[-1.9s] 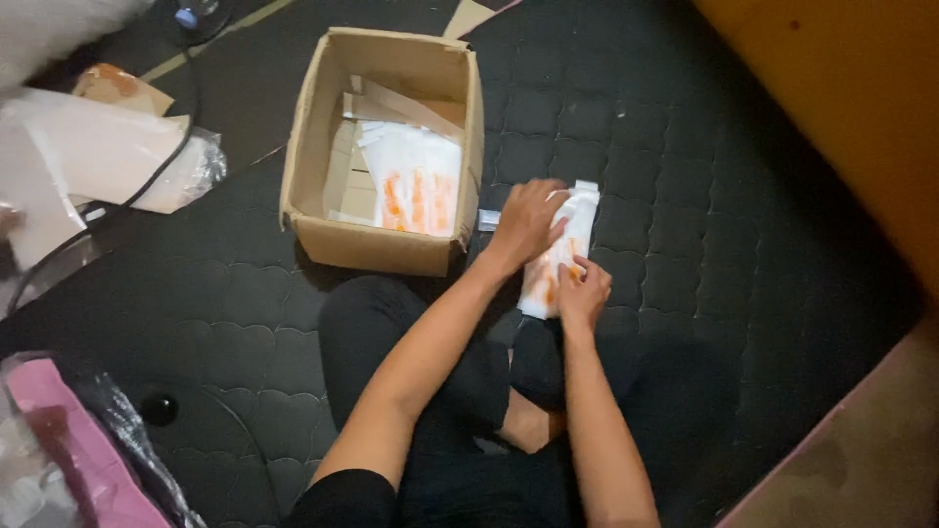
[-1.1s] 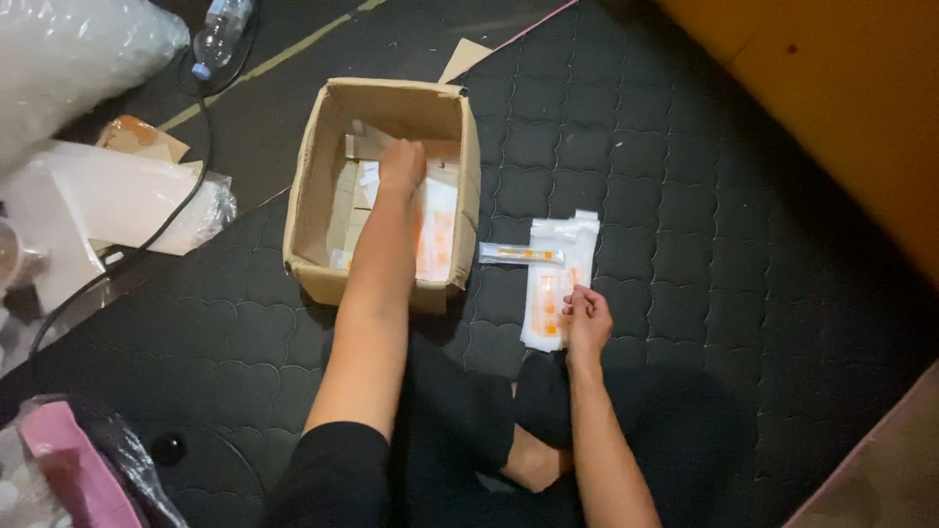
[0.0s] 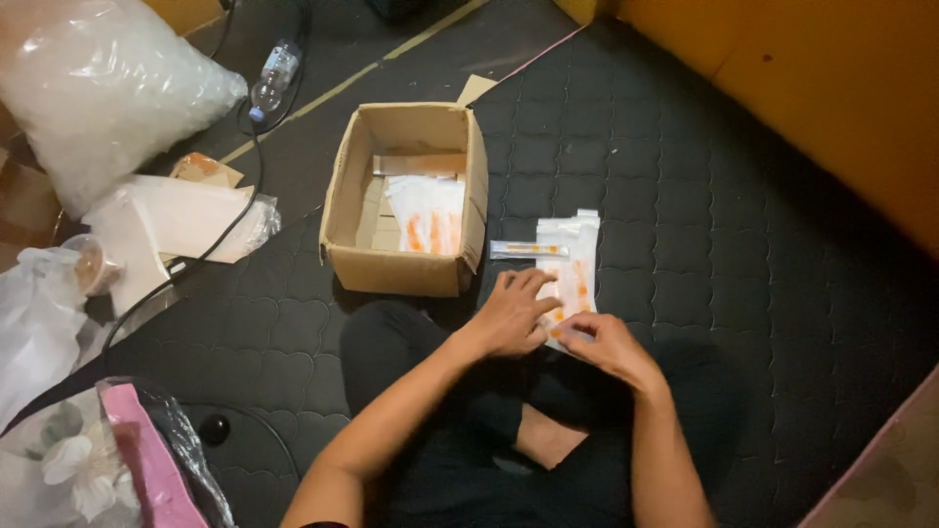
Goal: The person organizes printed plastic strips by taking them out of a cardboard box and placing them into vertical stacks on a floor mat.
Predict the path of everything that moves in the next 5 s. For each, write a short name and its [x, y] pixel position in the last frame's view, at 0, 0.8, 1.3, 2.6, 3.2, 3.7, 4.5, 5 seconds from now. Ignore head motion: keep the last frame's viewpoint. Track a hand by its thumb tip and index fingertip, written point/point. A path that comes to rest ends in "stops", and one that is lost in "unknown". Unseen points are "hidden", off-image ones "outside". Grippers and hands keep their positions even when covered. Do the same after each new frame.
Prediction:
translucent plastic strip with orange print: [555, 326] [577, 308] [563, 287] [561, 322] [561, 290] [552, 290] [552, 289] [561, 280]
left hand: [538, 329]/[556, 308] [538, 306]/[534, 304] [507, 290]/[505, 291] [533, 335]/[534, 314] [565, 231]/[563, 235] [550, 228]/[548, 229] [551, 227]/[549, 228] [539, 222]/[538, 225]
right hand: [560, 342]/[556, 333] [553, 305]/[556, 303] [598, 292]/[599, 299] [604, 292]/[605, 295] [550, 301]/[558, 312] [542, 333]/[544, 329] [542, 333]/[544, 330] [568, 330]/[573, 327]

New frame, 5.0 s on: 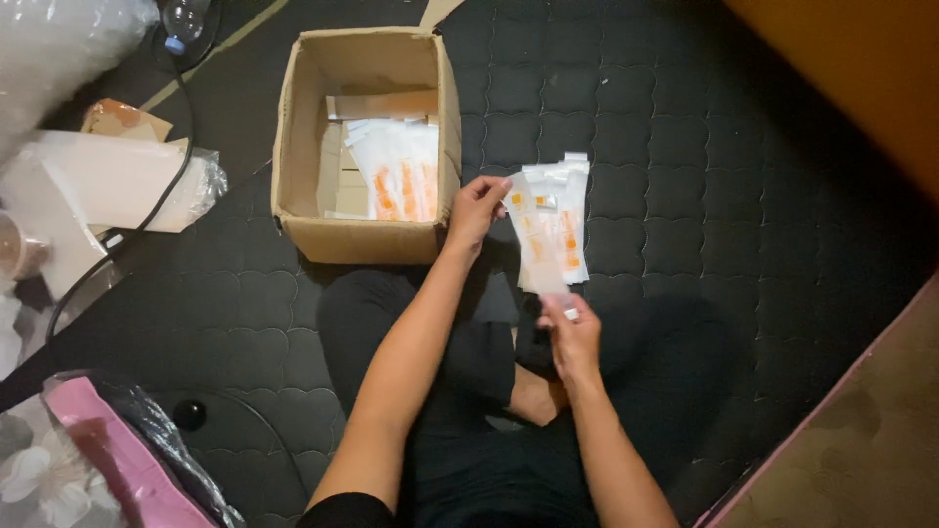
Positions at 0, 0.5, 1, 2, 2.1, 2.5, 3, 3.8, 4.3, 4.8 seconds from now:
translucent plastic strip with orange print: [537, 246] [596, 287] [552, 248] [548, 245] [548, 245] [548, 246] [561, 257] [523, 234] [525, 241] [527, 242]
left hand: [511, 182]/[511, 184] [523, 264]/[521, 264] [478, 244]/[479, 246] [479, 236]/[481, 234] [479, 237]/[481, 235] [479, 239]/[482, 238] [535, 264]/[542, 251] [523, 171]/[521, 176] [523, 181]/[521, 184] [529, 180]/[527, 185]
right hand: [546, 300]/[551, 297] [548, 263]/[558, 259] [567, 248]/[572, 253] [594, 249]/[595, 255] [593, 249]/[596, 255] [593, 249]/[596, 255] [571, 255]/[575, 260] [528, 301]/[527, 297] stops

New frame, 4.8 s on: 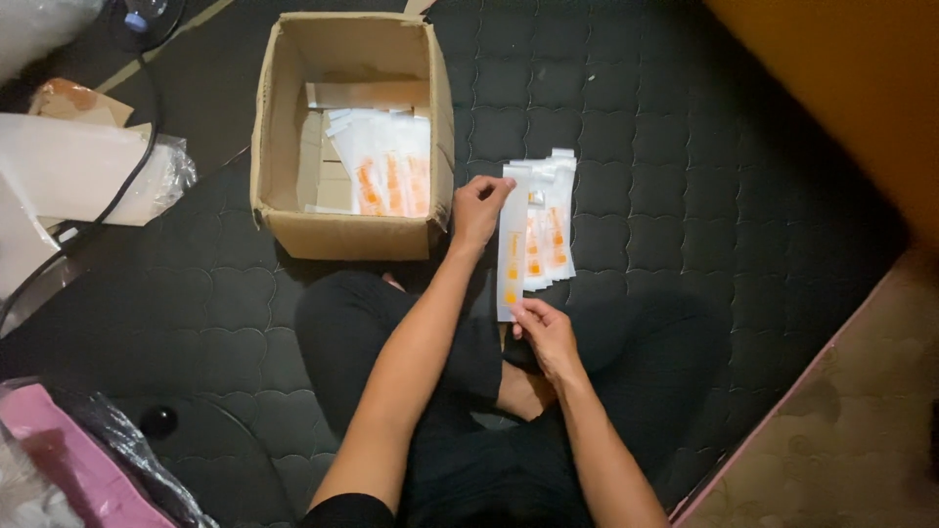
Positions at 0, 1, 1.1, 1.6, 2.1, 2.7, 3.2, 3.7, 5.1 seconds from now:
translucent plastic strip with orange print: [512, 243] [523, 249] [521, 250] [505, 260] [505, 268] [508, 268] [522, 265] [545, 267] [530, 253]
left hand: [514, 181]/[511, 186] [506, 186]/[516, 193] [531, 216]/[527, 205] [509, 193]/[508, 196] [510, 195]/[509, 195] [512, 194]/[511, 196] [501, 193]/[502, 197] [494, 263]/[493, 259] [458, 251]/[460, 250]
right hand: [513, 308]/[510, 303] [554, 228]/[529, 227] [552, 226]/[530, 225] [520, 275]/[498, 276] [519, 314]/[498, 312] [517, 315]/[497, 314] [538, 315]/[537, 311] [534, 273]/[531, 273] [566, 245]/[567, 253]

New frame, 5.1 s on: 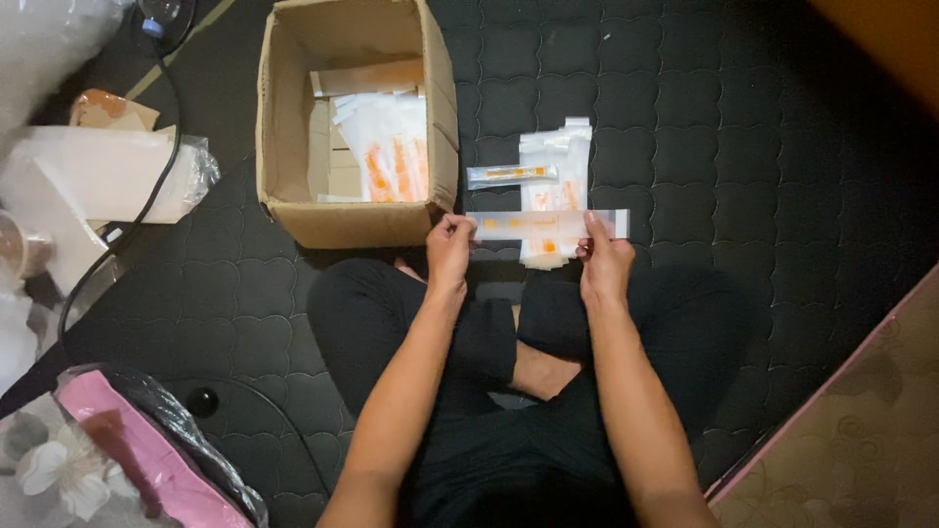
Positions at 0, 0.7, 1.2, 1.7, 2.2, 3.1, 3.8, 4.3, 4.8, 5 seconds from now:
translucent plastic strip with orange print: [547, 224] [574, 238] [542, 250] [528, 221] [528, 210] [529, 207] [592, 230] [531, 232] stops
left hand: [472, 226]/[475, 225] [502, 256]/[500, 262] [541, 239]/[534, 231] [530, 154]/[524, 162] [521, 141]/[518, 149] [521, 139]/[518, 148] [552, 243]/[550, 246] [470, 238]/[474, 234] [465, 240]/[466, 243] [467, 240]/[467, 242]
right hand: [586, 215]/[588, 222] [610, 211]/[609, 212] [544, 233]/[534, 238] [530, 245]/[526, 254] [532, 260]/[526, 270] [531, 256]/[527, 266] [557, 236]/[559, 240] [579, 224]/[579, 228] [587, 223]/[588, 223] [590, 223]/[589, 223]

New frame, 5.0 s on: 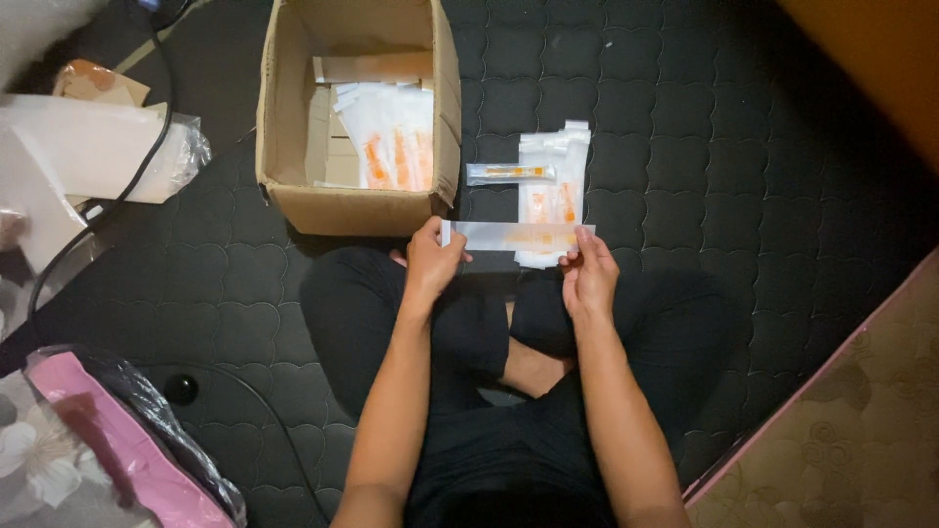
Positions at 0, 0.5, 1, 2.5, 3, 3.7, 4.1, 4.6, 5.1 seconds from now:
translucent plastic strip with orange print: [518, 236] [516, 245] [528, 255] [555, 176] [558, 200] [549, 193] [552, 192] [540, 191] [540, 191]
small clear packet with orange print: [511, 173] [511, 173] [511, 173] [511, 173] [517, 167] [516, 148] [530, 145] [531, 147] [514, 162]
left hand: [459, 242]/[460, 245] [482, 243]/[483, 244] [541, 274]/[526, 221] [563, 115]/[557, 132] [515, 177]/[521, 155] [499, 161]/[500, 152] [523, 161]/[521, 144] [523, 153]/[526, 143] outside
right hand: [581, 231]/[580, 232] [525, 253]/[578, 211] [528, 260]/[524, 250] [555, 238]/[563, 220] [555, 234]/[563, 221] [549, 232]/[551, 226] [547, 235]/[563, 229] [555, 226]/[581, 220] [556, 232]/[562, 220]

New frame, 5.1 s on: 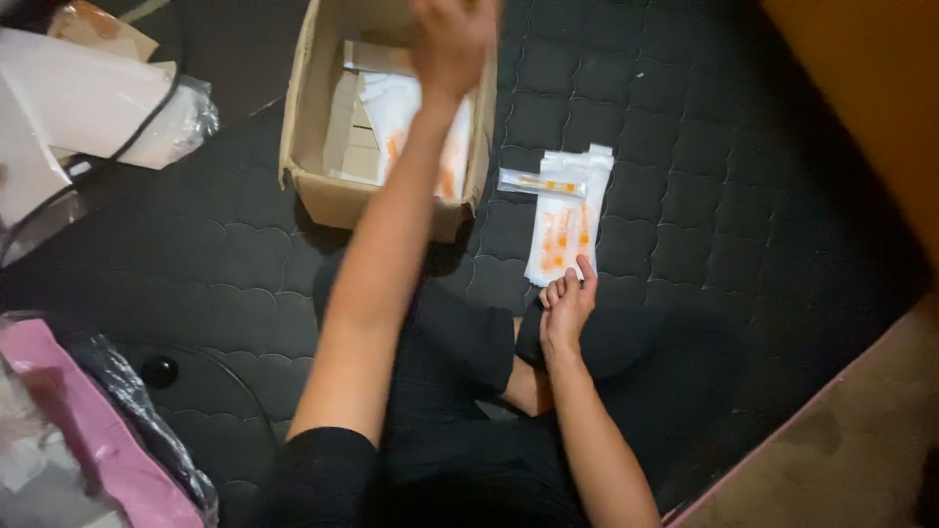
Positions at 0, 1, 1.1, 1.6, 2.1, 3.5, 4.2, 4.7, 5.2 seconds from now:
translucent plastic strip with orange print: hidden [361, 84] [370, 65] [552, 282] [544, 288] [526, 268] [529, 264] [529, 266] [539, 290]
left hand: outside [356, 78]/[351, 79] [364, 66]/[359, 70] [553, 242]/[546, 238] [536, 249]/[529, 254] [465, 251]/[466, 251] [462, 248]/[461, 246] [463, 252]/[463, 249] [488, 313]/[487, 284]
right hand: [571, 268]/[578, 256] [555, 271]/[548, 264] [551, 273]/[545, 266] [552, 257]/[562, 233] [536, 252]/[539, 261] [564, 279]/[567, 271] [600, 280]/[602, 273] [599, 278]/[600, 274] [589, 270]/[589, 265]

